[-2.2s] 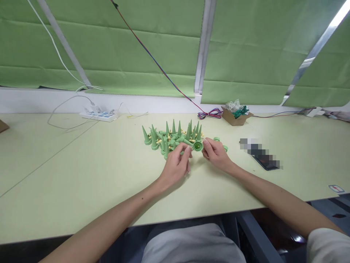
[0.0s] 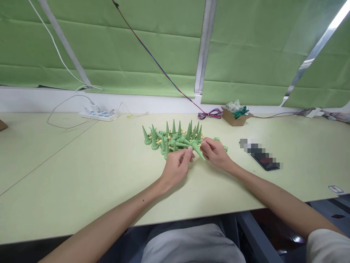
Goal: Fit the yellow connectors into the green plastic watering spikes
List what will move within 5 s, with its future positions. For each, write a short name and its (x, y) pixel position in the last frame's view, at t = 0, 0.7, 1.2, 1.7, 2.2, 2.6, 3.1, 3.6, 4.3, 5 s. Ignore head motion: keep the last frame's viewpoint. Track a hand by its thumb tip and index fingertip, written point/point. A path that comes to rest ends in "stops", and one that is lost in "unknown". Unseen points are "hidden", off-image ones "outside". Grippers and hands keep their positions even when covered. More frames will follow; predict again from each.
left hand: (192, 149)/(192, 163) (200, 155)/(194, 161) (201, 160)/(193, 156) (197, 156)/(194, 153) (194, 146)/(196, 164) (196, 150)/(192, 161) (198, 157)/(192, 164) (198, 158)/(199, 156) (198, 151)/(195, 163) (200, 160)/(197, 158)
right hand: (202, 142)/(205, 151) (200, 145)/(205, 155) (199, 144)/(208, 161) (200, 142)/(207, 158) (200, 146)/(205, 158) (198, 147)/(204, 157) (197, 147)/(206, 160) (197, 146)/(206, 157) (200, 145)/(204, 155) (198, 145)/(209, 163)

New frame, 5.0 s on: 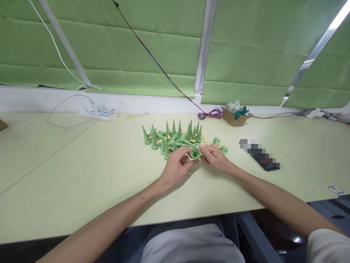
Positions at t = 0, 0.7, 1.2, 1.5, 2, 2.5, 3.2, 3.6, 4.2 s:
left hand: (200, 160)/(197, 158) (193, 148)/(192, 155) (197, 149)/(193, 159) (197, 154)/(192, 160) (194, 156)/(198, 153) (194, 147)/(192, 162) (199, 155)/(193, 156) (198, 158)/(196, 153) (192, 146)/(193, 163)
right hand: (198, 145)/(209, 163) (201, 143)/(206, 154) (199, 147)/(203, 156) (197, 148)/(205, 159) (198, 145)/(205, 157) (201, 144)/(204, 154) (200, 144)/(206, 159) (199, 145)/(209, 161) (203, 144)/(206, 156)

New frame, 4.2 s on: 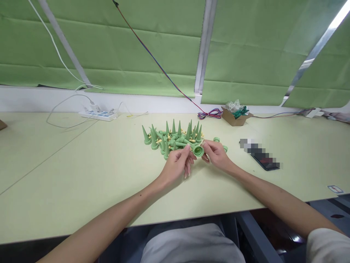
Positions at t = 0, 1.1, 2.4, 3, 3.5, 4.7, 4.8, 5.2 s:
green plastic watering spike: (198, 150) (194, 154) stops
left hand: (192, 146)/(193, 163) (198, 160)/(193, 164) (197, 156)/(193, 162) (199, 155)/(194, 162) (198, 157)/(192, 164) (202, 158)/(198, 162) (202, 156)/(198, 161) (199, 156)/(194, 164)
right hand: (203, 144)/(206, 155) (195, 148)/(204, 161) (196, 147)/(203, 158) (196, 151)/(205, 160) stops

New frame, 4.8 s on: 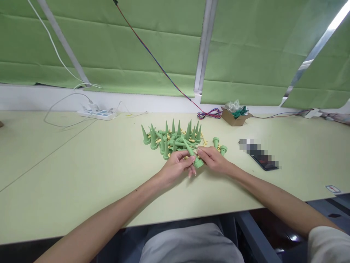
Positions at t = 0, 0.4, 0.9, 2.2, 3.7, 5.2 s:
left hand: (201, 156)/(198, 161) (199, 156)/(193, 164) (195, 161)/(196, 165) (198, 156)/(195, 164) (195, 151)/(198, 160) (197, 151)/(194, 159)
right hand: (197, 151)/(204, 161) (196, 151)/(204, 161) (193, 152)/(207, 161) (195, 150)/(204, 161) (191, 162)/(200, 167) (192, 163)/(203, 164)

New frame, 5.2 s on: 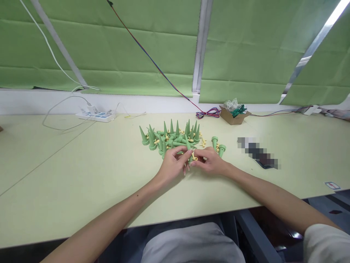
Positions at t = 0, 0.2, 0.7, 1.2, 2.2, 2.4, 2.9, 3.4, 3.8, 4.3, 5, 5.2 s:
small yellow valve screw: hidden hidden (204, 142) (210, 139) (217, 149) (217, 149) (217, 149) (217, 149) (217, 149) hidden hidden hidden
left hand: (195, 151)/(192, 159) (193, 151)/(188, 155) (194, 157)/(187, 163) (192, 156)/(187, 162) (204, 178)/(195, 184) (204, 180)/(195, 186) (203, 180)/(193, 186) (199, 169)/(191, 178) (187, 153)/(185, 154) (192, 159)/(190, 158) (189, 153)/(182, 161) (188, 152)/(181, 160)
right hand: (190, 163)/(202, 164) (201, 145)/(206, 156) (204, 134)/(206, 143) (211, 134)/(208, 136) (220, 144)/(221, 146) (219, 145)/(220, 146) (218, 145)/(220, 147) (217, 143)/(219, 145) (217, 140)/(219, 142) (210, 136)/(210, 139) (194, 151)/(197, 153) (194, 149)/(198, 149)

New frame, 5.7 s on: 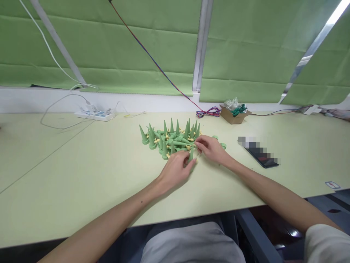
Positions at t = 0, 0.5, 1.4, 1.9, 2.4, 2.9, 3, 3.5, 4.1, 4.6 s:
green plastic watering spike: (191, 156) (193, 162) (184, 150) (188, 153) (186, 152) (183, 149) stops
yellow tube connector: (195, 158) (198, 163) (190, 149) (191, 155) (192, 151) (189, 150) (189, 150) (190, 150) stops
left hand: (195, 159)/(186, 166) (197, 164)/(189, 169) (187, 141)/(192, 148) (190, 145)/(198, 148) (189, 143)/(190, 151) (187, 142)/(178, 155) (186, 142)/(179, 155) (187, 142)/(184, 154) (191, 146)/(185, 154) (190, 146)/(184, 155)
right hand: (195, 143)/(196, 146) (195, 143)/(195, 145) (199, 141)/(199, 145) (200, 140)/(200, 145) (200, 140)/(200, 145) (199, 144)/(199, 149) (198, 145)/(198, 149) (194, 150)/(191, 150) stops

